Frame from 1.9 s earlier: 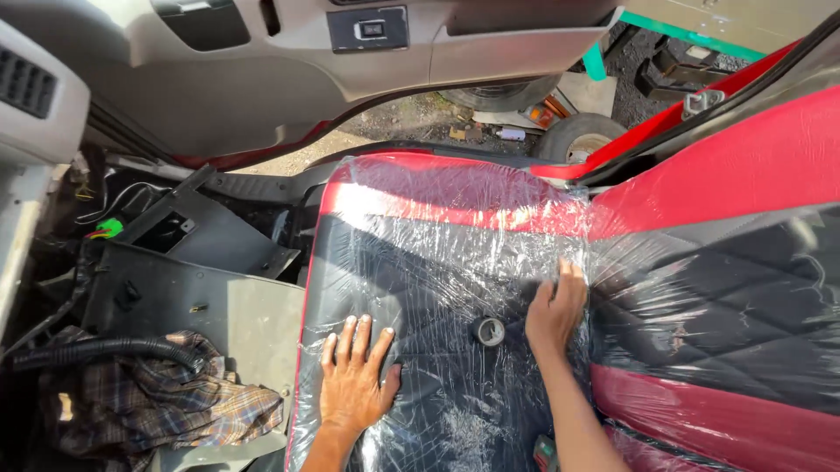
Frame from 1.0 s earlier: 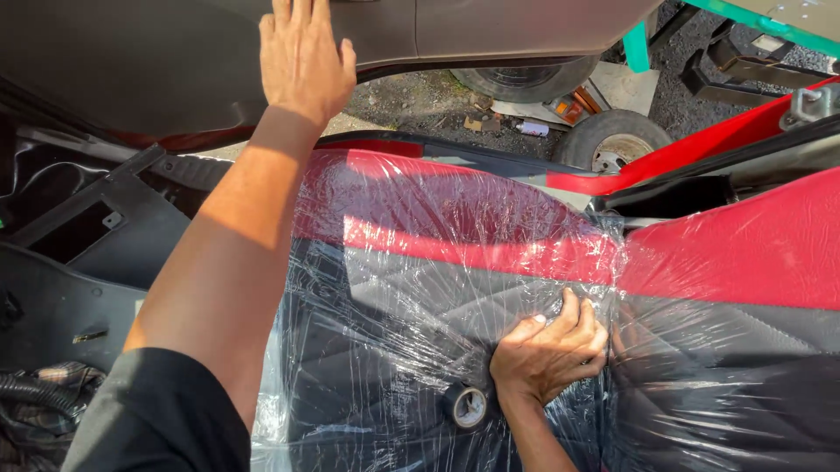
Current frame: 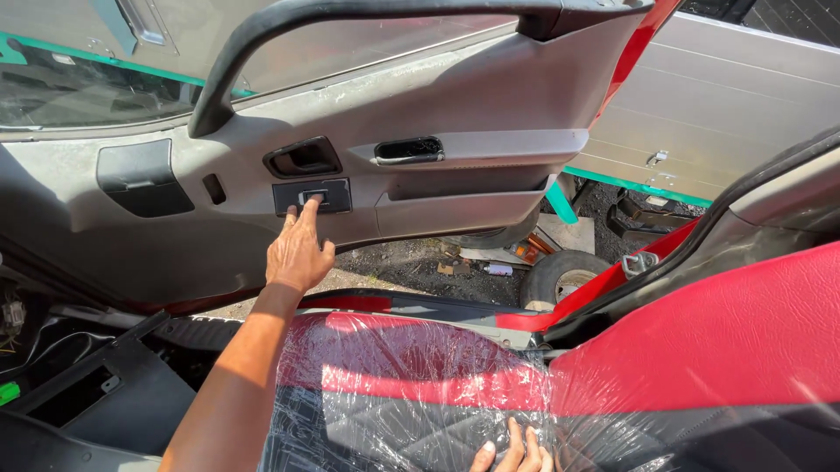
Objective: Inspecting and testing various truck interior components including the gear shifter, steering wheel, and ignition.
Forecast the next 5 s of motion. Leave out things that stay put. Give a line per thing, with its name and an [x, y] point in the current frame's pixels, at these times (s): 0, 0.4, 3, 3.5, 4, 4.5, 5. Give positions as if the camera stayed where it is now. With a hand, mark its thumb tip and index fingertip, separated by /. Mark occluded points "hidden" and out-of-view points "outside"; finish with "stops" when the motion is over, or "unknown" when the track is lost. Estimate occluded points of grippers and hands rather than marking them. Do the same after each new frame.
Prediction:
left hand: [329, 243]/[317, 196] [330, 243]/[331, 194] outside outside outside unknown
right hand: [493, 443]/[515, 424] [488, 442]/[517, 424] outside unknown

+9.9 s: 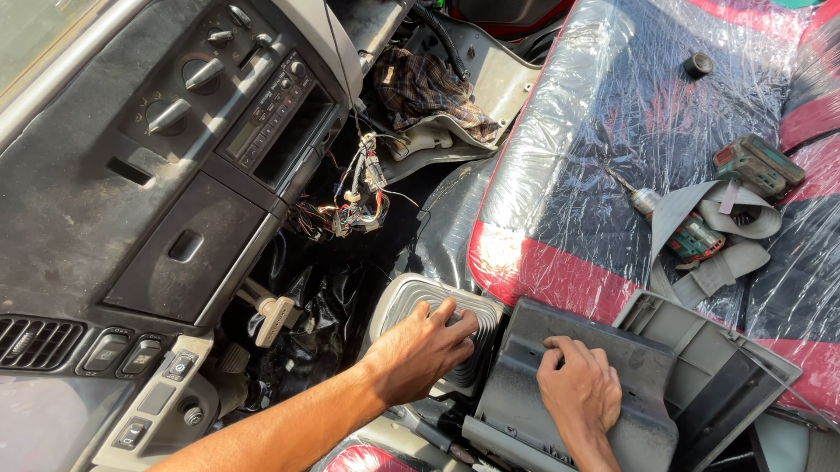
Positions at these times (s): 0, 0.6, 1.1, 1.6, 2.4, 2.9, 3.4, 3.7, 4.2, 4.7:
gear shift lever with dark round knob: [445, 325] [444, 324] [446, 324] [453, 323] [423, 324] stops
left hand: [443, 368]/[457, 341] [442, 368]/[456, 342] [444, 368]/[459, 341] [443, 363]/[461, 342] outside outside outside outside outside outside
right hand: [556, 353]/[550, 346] [556, 353]/[550, 346] [558, 352]/[552, 345] [558, 355]/[550, 348] outside outside outside outside outside outside

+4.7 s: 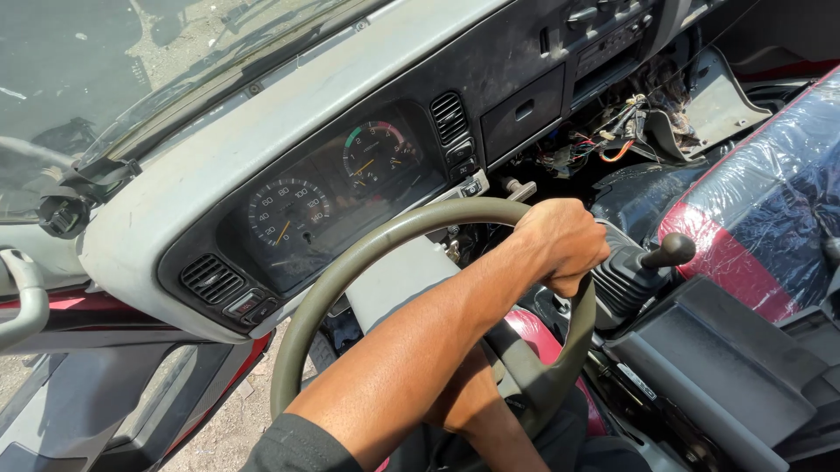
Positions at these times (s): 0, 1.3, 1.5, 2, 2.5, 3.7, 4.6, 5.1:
left hand: [551, 275]/[558, 266] [534, 283]/[545, 270] [530, 282]/[542, 270] [534, 283]/[543, 270] [534, 282]/[550, 268] [530, 281]/[540, 270] [536, 276]/[550, 263] [536, 276]/[548, 263]
right hand: [402, 376]/[413, 329] [402, 375]/[401, 355] [397, 376]/[402, 361] [396, 377]/[403, 361] [395, 378]/[400, 361] [402, 381]/[397, 350] [397, 373]/[400, 365] [459, 302]/[463, 286]

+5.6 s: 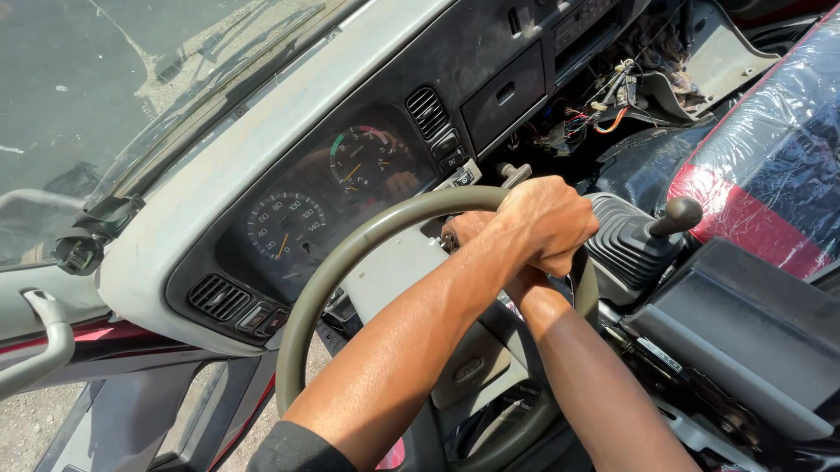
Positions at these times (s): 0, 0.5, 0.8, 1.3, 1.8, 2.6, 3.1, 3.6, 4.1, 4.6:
gear shift lever with dark round knob: [681, 214] [681, 214] [681, 214] [681, 214] [681, 214] [681, 214] [681, 214] [646, 236] [659, 211] [665, 205]
left hand: [544, 251]/[550, 244] [535, 252]/[546, 244] [535, 250]/[545, 244] [529, 252]/[535, 243] [534, 251]/[541, 241] [531, 253]/[537, 244] [527, 262]/[531, 244] [523, 262]/[533, 248] [525, 262]/[543, 247] [532, 262]/[545, 247]
right hand: [445, 244]/[441, 233] [451, 249]/[453, 246] [451, 248]/[448, 239] [463, 256]/[465, 250] [456, 260]/[457, 251] [431, 266]/[430, 255] [524, 306]/[512, 295] [628, 229]/[642, 229] [637, 213]/[649, 210] [639, 209]/[649, 204]

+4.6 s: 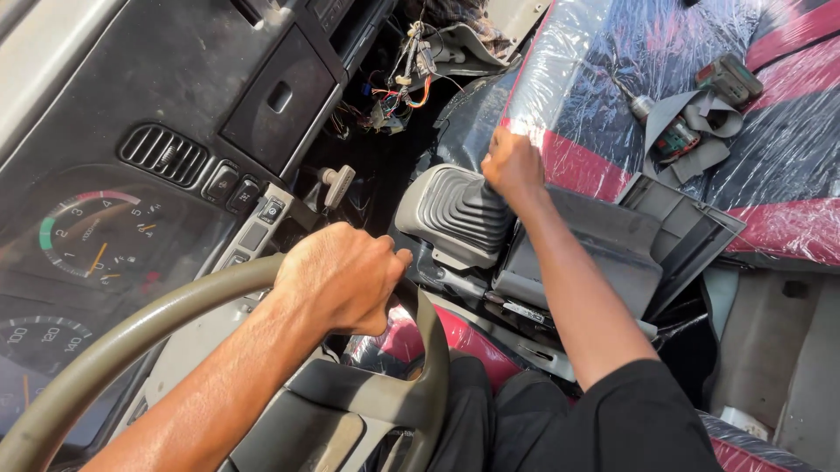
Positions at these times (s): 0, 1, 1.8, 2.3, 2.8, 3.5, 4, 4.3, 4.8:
gear shift lever with dark round knob: [507, 153] [488, 193] [508, 163] [501, 228] [500, 214] [498, 188] stops
left hand: [371, 292]/[385, 263] [351, 299]/[368, 273] [371, 303]/[378, 280] [360, 307]/[384, 276] [359, 312]/[376, 285] [357, 299]/[367, 279] [366, 294]/[369, 277] [381, 303]/[385, 265] [387, 307]/[390, 262]
right hand: [485, 164]/[493, 156] [471, 187]/[480, 177] [502, 171]/[506, 143] [486, 232]/[490, 205] [490, 230]/[497, 186] [506, 264]/[528, 216] [544, 389]/[545, 377] [538, 386]/[537, 376] [535, 387]/[535, 378]

